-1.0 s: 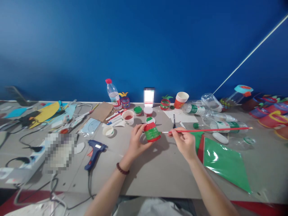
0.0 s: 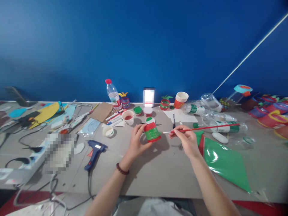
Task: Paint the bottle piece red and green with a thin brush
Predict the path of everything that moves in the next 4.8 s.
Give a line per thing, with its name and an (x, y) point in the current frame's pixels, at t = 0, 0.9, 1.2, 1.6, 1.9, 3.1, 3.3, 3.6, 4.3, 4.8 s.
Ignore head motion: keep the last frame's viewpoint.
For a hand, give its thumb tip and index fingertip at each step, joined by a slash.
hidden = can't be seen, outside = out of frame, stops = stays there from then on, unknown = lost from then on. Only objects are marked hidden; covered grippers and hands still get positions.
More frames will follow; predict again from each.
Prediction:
thin red paintbrush: (200, 128) (197, 129) (193, 131) (203, 129) (194, 135) (201, 132) (199, 132) (194, 135) (193, 133) (200, 130)
right hand: (174, 130)/(173, 132) (171, 131)/(170, 134) (167, 134)/(166, 137) (172, 130)/(172, 133) (164, 137)/(163, 139) (169, 132)/(168, 136) (169, 133)/(168, 136) (165, 135)/(164, 138) (164, 135)/(163, 138) (171, 131)/(170, 134)

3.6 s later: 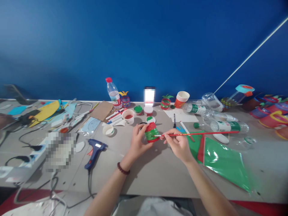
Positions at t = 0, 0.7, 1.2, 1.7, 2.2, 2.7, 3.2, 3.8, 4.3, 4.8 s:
thin red paintbrush: (195, 134) (195, 133) (201, 130) (202, 131) (195, 134) (206, 134) (198, 136) (199, 137) (208, 135) (203, 133)
right hand: (166, 134)/(164, 138) (165, 134)/(164, 138) (172, 131)/(171, 134) (170, 132)/(169, 135) (166, 135)/(165, 137) (172, 131)/(170, 133) (166, 135)/(164, 137) (166, 135)/(164, 137) (172, 132)/(171, 134) (171, 132)/(169, 134)

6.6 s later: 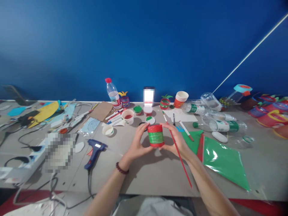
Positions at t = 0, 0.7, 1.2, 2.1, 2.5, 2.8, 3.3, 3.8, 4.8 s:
thin red paintbrush: (177, 149) (184, 139) (198, 134) (200, 131) (202, 132) (203, 130) (198, 132) (203, 132) (204, 133)
right hand: (159, 148)/(162, 126) (174, 133)/(168, 125) (171, 132)/(167, 134) (174, 130)/(170, 133) (171, 131)/(168, 134) (175, 129)/(172, 133) (170, 132)/(167, 136) (173, 130)/(170, 134) (172, 129)/(170, 132)

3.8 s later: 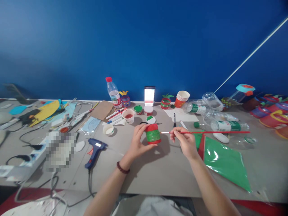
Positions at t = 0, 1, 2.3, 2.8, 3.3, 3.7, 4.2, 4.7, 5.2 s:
thin red paintbrush: (204, 132) (206, 133) (200, 137) (207, 135) (205, 139) (201, 135) (204, 132) (190, 150) (186, 152)
left hand: (157, 144)/(149, 125) (156, 144)/(148, 125) (156, 142)/(148, 124) (154, 140)/(146, 124) (154, 142)/(147, 125) (153, 142)/(147, 124) (153, 142)/(148, 125) (156, 148)/(149, 126) (157, 151)/(151, 124)
right hand: (174, 130)/(171, 134) (173, 129)/(171, 132) (168, 135)/(165, 139) (176, 129)/(173, 130) (180, 128)/(176, 127) (177, 132)/(173, 134) (179, 127)/(175, 131) (167, 144)/(168, 124) (162, 147)/(167, 124)

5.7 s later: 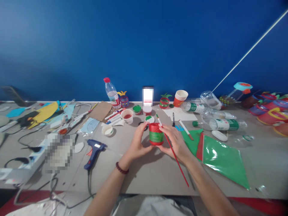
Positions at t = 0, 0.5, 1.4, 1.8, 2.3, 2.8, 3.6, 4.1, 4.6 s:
red and green painted bottle piece: (156, 134) (154, 134) (151, 129) (152, 124) (154, 125) (151, 126) (156, 132) stops
thin red paintbrush: (172, 150) (192, 150) (208, 122) (182, 130) (177, 132) (172, 134) (190, 120) (163, 102) (161, 103)
left hand: (155, 145)/(149, 123) (152, 148)/(146, 124) (155, 140)/(145, 124) (154, 134)/(143, 119) (154, 134)/(145, 118) (152, 134)/(142, 120) (157, 140)/(151, 125) stops
right hand: (159, 144)/(159, 128) (171, 139)/(171, 122) (172, 109)/(166, 107) (159, 133)/(155, 108) (160, 132)/(154, 112) (161, 131)/(150, 114) (163, 113)/(156, 110) (154, 108)/(151, 110) (153, 110)/(151, 112)

